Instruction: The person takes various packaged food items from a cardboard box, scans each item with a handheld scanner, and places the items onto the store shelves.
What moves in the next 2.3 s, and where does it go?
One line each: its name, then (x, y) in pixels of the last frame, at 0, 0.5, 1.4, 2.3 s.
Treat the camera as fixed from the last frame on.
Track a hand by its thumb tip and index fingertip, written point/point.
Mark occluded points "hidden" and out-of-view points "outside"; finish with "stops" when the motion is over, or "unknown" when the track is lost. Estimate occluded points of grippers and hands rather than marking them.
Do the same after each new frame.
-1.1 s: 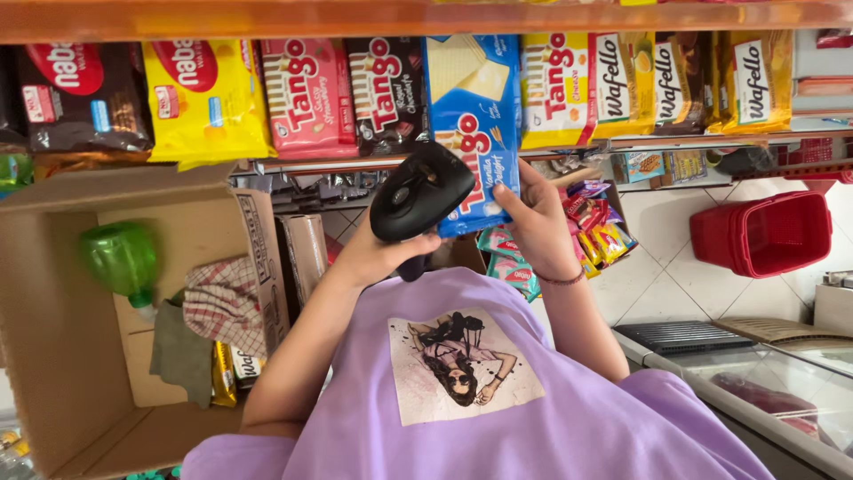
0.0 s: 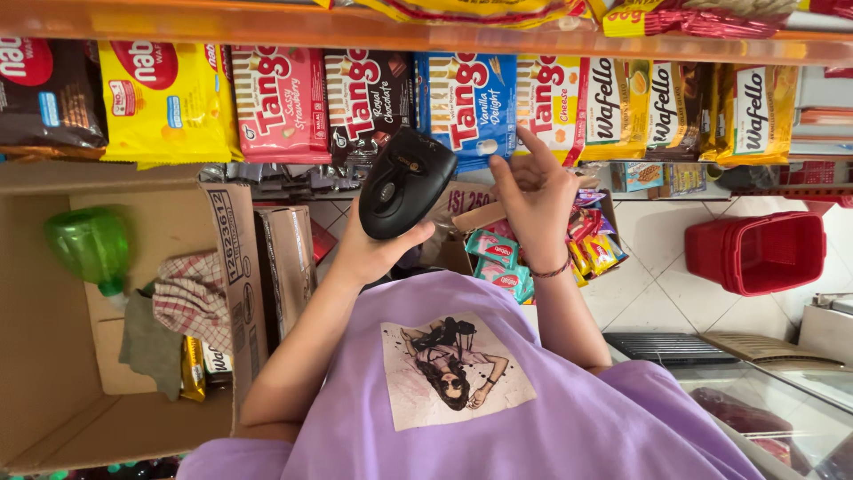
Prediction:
black handheld barcode scanner: (404, 184) (221, 247) (121, 300) (111, 302)
red and white checkered cloth: (193, 299) (193, 299) (204, 287) (189, 201)
grey-green cloth: (151, 347) (151, 347) (151, 347) (131, 327)
left hand: (429, 229)/(419, 193) (276, 268)/(262, 258) (157, 314)/(116, 314) (136, 317)/(106, 310)
right hand: (497, 163)/(520, 127) (377, 219)/(368, 202) (203, 288)/(169, 254) (182, 299)/(149, 268)

